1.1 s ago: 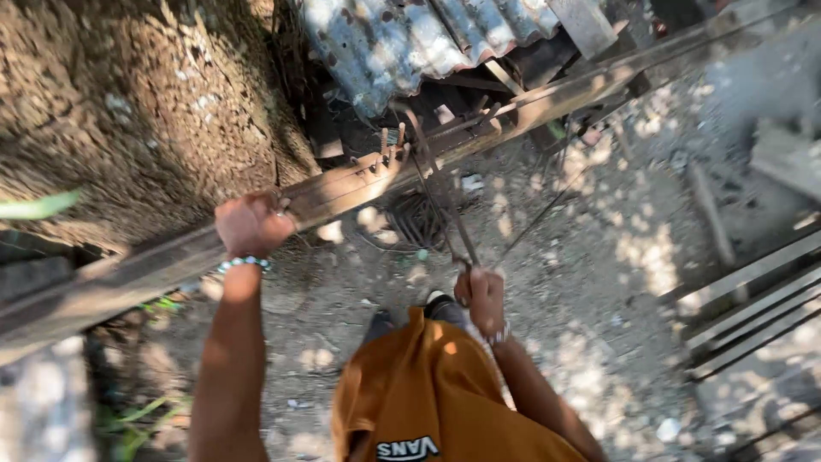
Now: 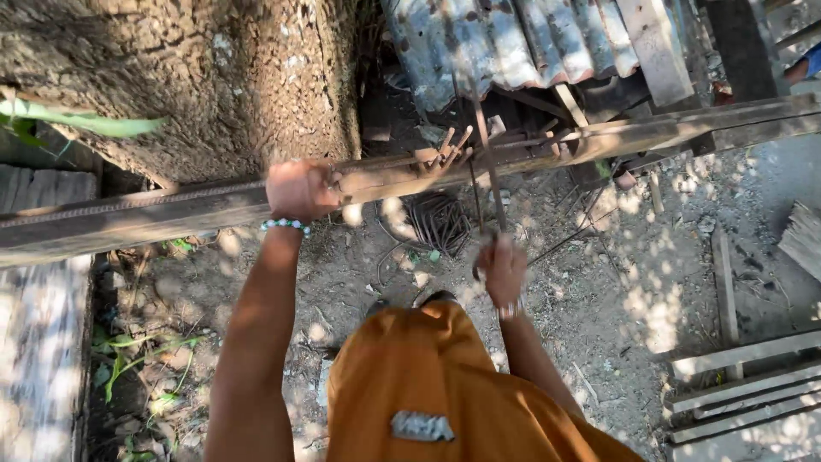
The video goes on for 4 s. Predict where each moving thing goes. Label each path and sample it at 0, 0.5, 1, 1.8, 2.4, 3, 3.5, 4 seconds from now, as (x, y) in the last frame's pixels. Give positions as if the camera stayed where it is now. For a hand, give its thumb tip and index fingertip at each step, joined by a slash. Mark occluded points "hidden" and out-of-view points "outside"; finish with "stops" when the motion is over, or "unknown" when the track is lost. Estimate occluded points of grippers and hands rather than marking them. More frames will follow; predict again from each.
rusty metal hacksaw: (485, 167) (488, 188) (489, 124) (485, 131) (491, 192) (492, 218) (487, 140) (489, 203)
left hand: (343, 188)/(326, 184) (345, 185)/(318, 191) (337, 194)/(327, 187) (322, 184)/(316, 181) (320, 180)/(310, 183) stops
right hand: (509, 232)/(491, 266) (515, 255)/(499, 289) (492, 185)/(485, 225) (484, 188)/(477, 224) (505, 244)/(492, 282) (504, 297)/(498, 332) (489, 205)/(483, 242) (501, 272)/(492, 305)

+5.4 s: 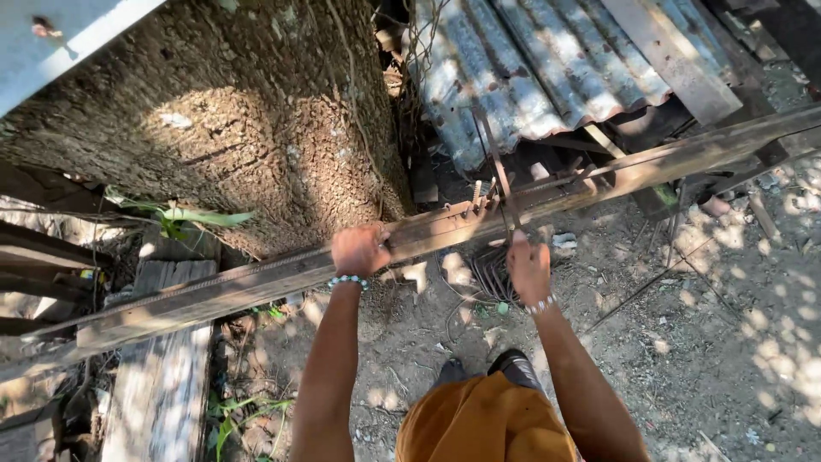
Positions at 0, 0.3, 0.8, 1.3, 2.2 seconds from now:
rusty metal hacksaw: (499, 180) (511, 218) (499, 188) (526, 260) (510, 213)
left hand: (378, 248)/(371, 249) (386, 243)/(373, 247) (385, 244)/(373, 251) (374, 249)/(374, 251) (397, 242)/(373, 248)
right hand: (521, 229)/(524, 273) (537, 280)/(531, 320) (521, 242)/(520, 281) (551, 329)/(548, 365) (533, 275)/(525, 305)

